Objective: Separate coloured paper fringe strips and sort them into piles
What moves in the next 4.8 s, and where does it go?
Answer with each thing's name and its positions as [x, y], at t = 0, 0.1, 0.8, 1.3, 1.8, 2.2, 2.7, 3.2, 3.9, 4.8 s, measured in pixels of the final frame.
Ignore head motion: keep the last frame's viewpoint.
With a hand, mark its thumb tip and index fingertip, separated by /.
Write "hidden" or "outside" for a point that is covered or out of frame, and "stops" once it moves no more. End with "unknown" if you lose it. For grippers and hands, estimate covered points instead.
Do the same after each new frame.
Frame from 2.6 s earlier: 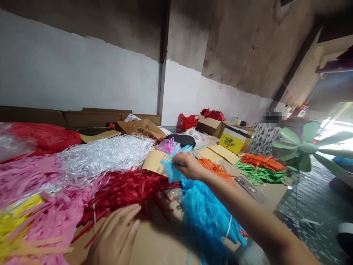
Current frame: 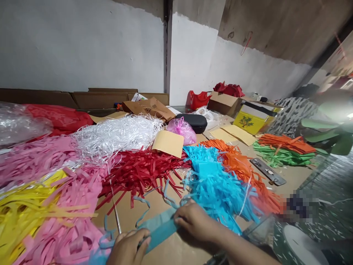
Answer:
blue paper fringe sheet: [160, 228] [160, 226] [159, 225] [161, 222] [160, 220] [161, 218] [158, 221] [159, 219] [162, 218] [155, 220]
left hand: [146, 230]/[150, 236] [146, 227]/[149, 234] [145, 222]/[145, 229] [158, 242]/[154, 231] [147, 231]/[151, 233] [147, 232]/[146, 236] [147, 231]/[147, 238] [147, 218]/[146, 226] [153, 228]/[153, 227] [148, 221]/[151, 223]
right hand: [175, 222]/[175, 224] [174, 215]/[175, 218] [172, 212]/[174, 211] [180, 222]/[171, 217] [173, 218]/[173, 215] [179, 211]/[180, 215] [171, 222]/[174, 220] [172, 211]/[175, 211] [173, 208]/[174, 210] [157, 226]/[158, 216]

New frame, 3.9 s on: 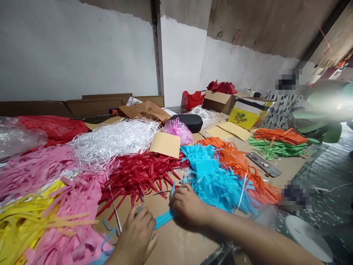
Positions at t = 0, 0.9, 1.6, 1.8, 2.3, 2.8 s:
left hand: [154, 229]/[155, 229] [149, 223]/[153, 225] [146, 222]/[147, 230] [145, 219]/[145, 230] [154, 222]/[153, 225] [153, 220]/[153, 226]
right hand: [173, 208]/[174, 210] [158, 228]/[159, 217] [174, 208]/[177, 209] [175, 207]/[177, 208] [171, 207]/[175, 210] [162, 216]/[165, 215]

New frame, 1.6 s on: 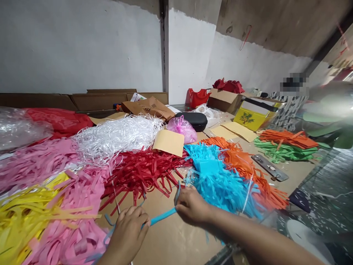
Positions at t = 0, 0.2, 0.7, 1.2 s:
left hand: [148, 220]/[148, 228] [147, 217]/[146, 228] [156, 220]/[154, 223] [155, 218]/[154, 224]
right hand: [176, 208]/[179, 208] [177, 206]/[179, 207] [173, 206]/[177, 209] [164, 215]/[167, 214]

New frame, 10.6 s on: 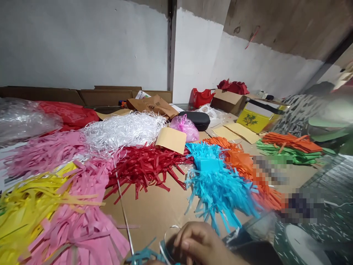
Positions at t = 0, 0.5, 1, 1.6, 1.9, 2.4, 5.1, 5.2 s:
dark red paper fringe sheet: hidden hidden hidden [147, 162] [147, 163] [126, 143] [170, 215] [171, 219]
right hand: [180, 242]/[178, 250] [241, 172]/[232, 194] [179, 168]/[179, 168] [158, 176]/[161, 173] [151, 183]/[152, 176] [138, 185]/[144, 169] [183, 233]/[177, 231] [183, 225]/[182, 230]

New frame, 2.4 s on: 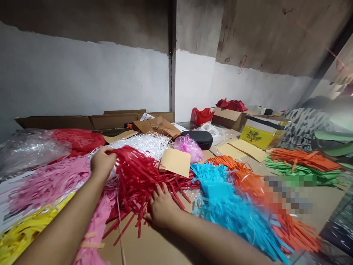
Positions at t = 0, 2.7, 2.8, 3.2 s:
dark red paper fringe sheet: [132, 168] [180, 259] outside [180, 255]
right hand: [143, 216]/[150, 197] outside outside [194, 245]/[196, 252]

